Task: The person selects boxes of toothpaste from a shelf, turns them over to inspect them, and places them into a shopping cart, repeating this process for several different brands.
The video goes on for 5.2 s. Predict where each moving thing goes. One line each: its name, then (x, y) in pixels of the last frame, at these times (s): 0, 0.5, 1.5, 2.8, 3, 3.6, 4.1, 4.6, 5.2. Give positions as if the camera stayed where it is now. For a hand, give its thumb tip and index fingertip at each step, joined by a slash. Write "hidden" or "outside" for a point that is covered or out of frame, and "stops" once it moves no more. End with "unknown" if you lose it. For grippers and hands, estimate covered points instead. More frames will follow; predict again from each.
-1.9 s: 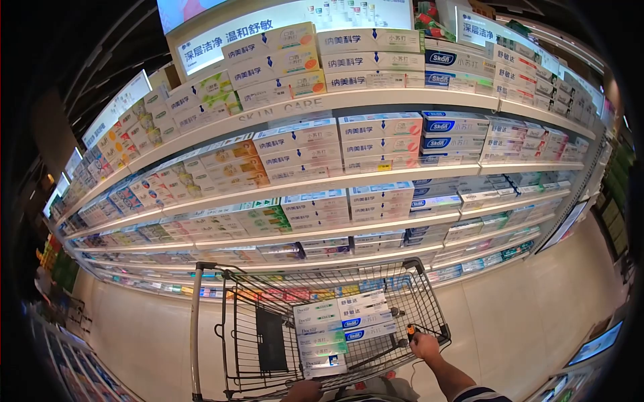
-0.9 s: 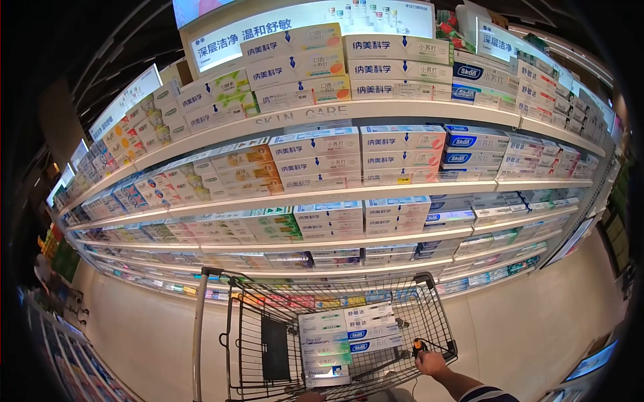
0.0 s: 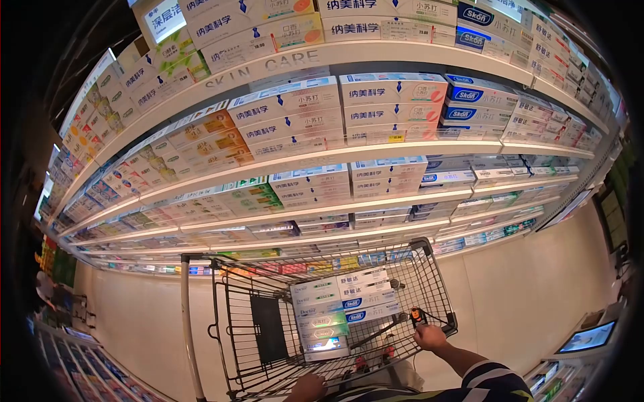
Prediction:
white and pink toothpaste box: (388, 166) (388, 166) (388, 166) (388, 166) (388, 168) (387, 172) (391, 276) (374, 323) (370, 330)
left hand: (327, 388)/(321, 384) (326, 388)/(322, 383) (324, 387)/(319, 383) (357, 378)/(351, 367) (358, 377)/(351, 366) (356, 376)/(350, 369) (373, 314)/(344, 286) (332, 334)/(336, 325) (316, 336)/(330, 331)
right hand: (416, 333)/(419, 332) (417, 333)/(420, 334) (417, 331)/(420, 332) (405, 191)/(408, 164) (403, 182)/(404, 158) (405, 180)/(405, 166) (420, 277)/(416, 257) (423, 318)/(420, 292) (416, 325)/(411, 319)

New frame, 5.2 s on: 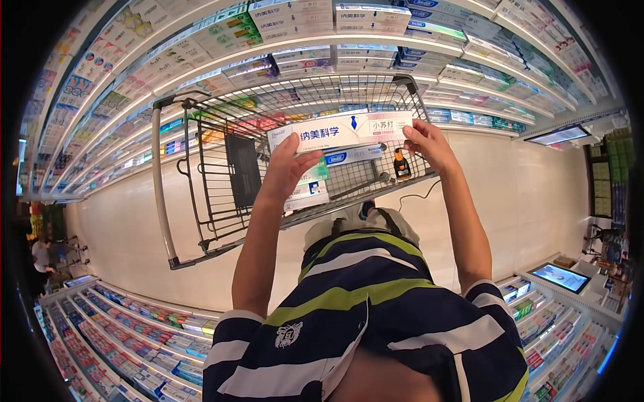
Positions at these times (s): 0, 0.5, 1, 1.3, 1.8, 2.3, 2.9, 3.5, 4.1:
white and pink toothpaste box: (353, 130) (346, 142) (350, 141) (354, 146) (355, 150) (356, 142) (360, 170) (355, 166) (355, 168)
left hand: (292, 134)/(308, 134) (276, 133)/(299, 136) (298, 146)/(305, 145) (301, 148)/(308, 146) (311, 154)/(308, 139) (323, 140)/(312, 134) (327, 195)/(320, 182) (329, 195)/(325, 187) (328, 195)/(324, 189)
right hand: (406, 127)/(398, 127) (409, 112)/(390, 122) (400, 135)/(394, 133) (404, 136)/(396, 131) (398, 139)/(395, 124) (371, 156)/(364, 134) (365, 170)/(358, 162) (357, 167)/(352, 159) (366, 186)/(365, 181)

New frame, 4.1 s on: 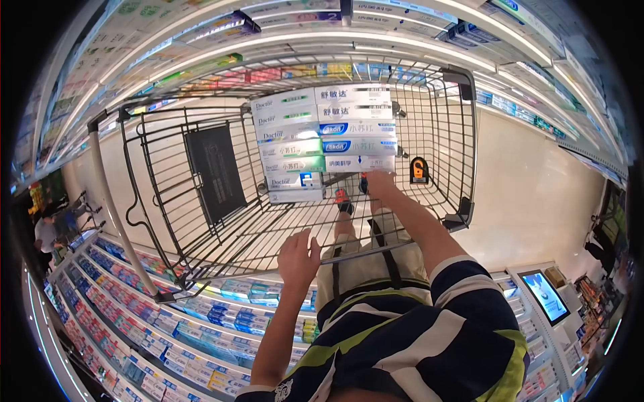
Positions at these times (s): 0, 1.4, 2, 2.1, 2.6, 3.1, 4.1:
white and pink toothpaste box: hidden outside (368, 305) (350, 321) (299, 309) (303, 312) (328, 307)
left hand: (312, 239)/(308, 230) (316, 242)/(309, 238) (297, 251)/(291, 201) (267, 250)/(278, 216) (222, 250)/(248, 231) (203, 254)/(246, 235) (244, 269)/(265, 235)
right hand: (370, 187)/(370, 178) outside (390, 267)/(394, 212) (380, 290)/(386, 226) (407, 292)/(408, 245) (419, 290)/(418, 236) (415, 292)/(418, 253)

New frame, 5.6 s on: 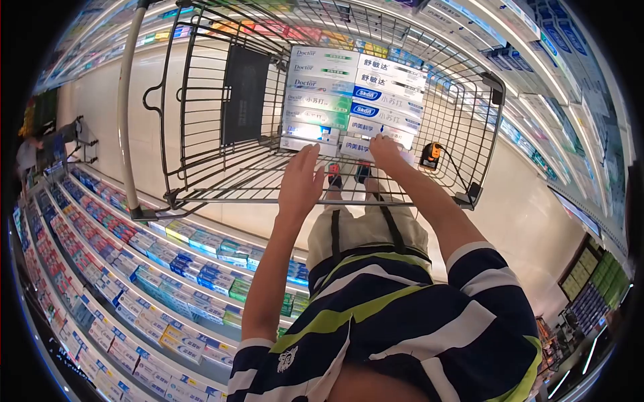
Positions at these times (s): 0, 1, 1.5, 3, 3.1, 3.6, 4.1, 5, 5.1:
white and pink toothpaste box: (375, 152) (373, 148) (362, 140) stops
metal wire shopping cart: (314, 106) (314, 106) (326, 106) (320, 98) (320, 95) (319, 90) (316, 93) (308, 93) (308, 93)
left hand: (321, 168)/(316, 147) (321, 170)/(317, 158) (319, 176)/(315, 166) (314, 167)/(311, 162) stops
right hand: (378, 157)/(376, 145) (386, 164)/(389, 151) (433, 189)/(436, 182) (419, 180)/(422, 177) (419, 179)/(421, 176) (412, 177)/(413, 174) (544, 103)/(561, 91) (556, 62)/(561, 53) (557, 67)/(566, 63)

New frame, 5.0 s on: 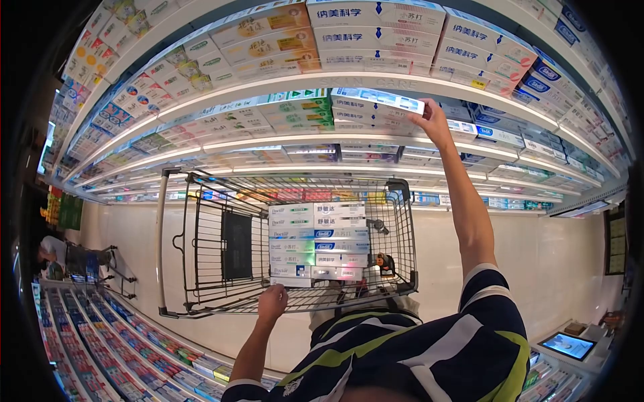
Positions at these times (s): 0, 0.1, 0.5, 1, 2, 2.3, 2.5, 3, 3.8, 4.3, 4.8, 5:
white and pink toothpaste box: (378, 100) (381, 103) (392, 147) (370, 220) (315, 239) (295, 255) (305, 262) (382, 231) (374, 235) stops
left hand: (284, 292)/(282, 290) (284, 292)/(282, 289) (300, 273)/(297, 266) (320, 219)/(330, 216) (283, 226)/(309, 217) (274, 250)/(291, 241) (286, 261)/(300, 253) (319, 284)/(317, 269) (309, 297)/(310, 291) stops
right hand: (408, 116)/(414, 102) (408, 118)/(417, 106) (430, 155)/(433, 146) (417, 223)/(412, 210) (348, 277)/(344, 249) (303, 311)/(301, 282) (296, 296)/(310, 269) (373, 236)/(383, 230) (373, 233)/(379, 230) (367, 235)/(379, 228) (390, 129)/(394, 110) (379, 116)/(380, 92)

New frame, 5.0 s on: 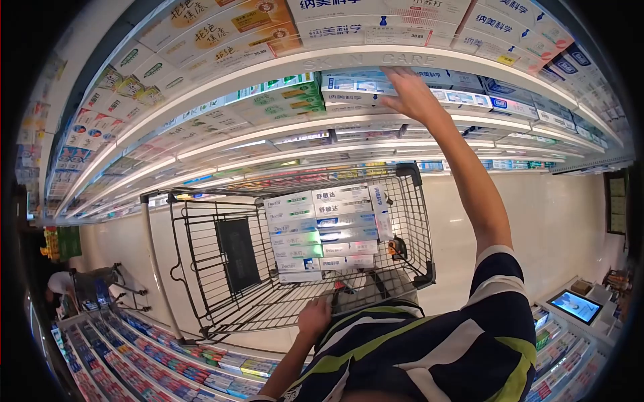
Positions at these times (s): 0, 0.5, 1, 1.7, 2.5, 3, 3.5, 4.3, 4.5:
white and pink toothpaste box: (369, 88) (388, 108) (345, 288) (297, 292) (315, 286) (298, 295) (304, 304) (315, 318) (321, 317)
orange and black corded device: (395, 248) (395, 248) (395, 248) (395, 248) (400, 262) (390, 259) (377, 279) (344, 357) (344, 357)
left hand: (328, 305)/(325, 299) (328, 305)/(324, 301) (317, 307)/(309, 274) (255, 324)/(257, 305) (270, 312)/(272, 294) (254, 323)/(259, 303) unknown
right hand: (384, 96)/(383, 66) (404, 126)/(404, 101) (375, 306)/(369, 273) (398, 274)/(405, 259) (439, 280)/(440, 280) (430, 285)/(436, 283) (395, 309)/(400, 307) (376, 338)/(373, 307) (370, 331)/(366, 315)

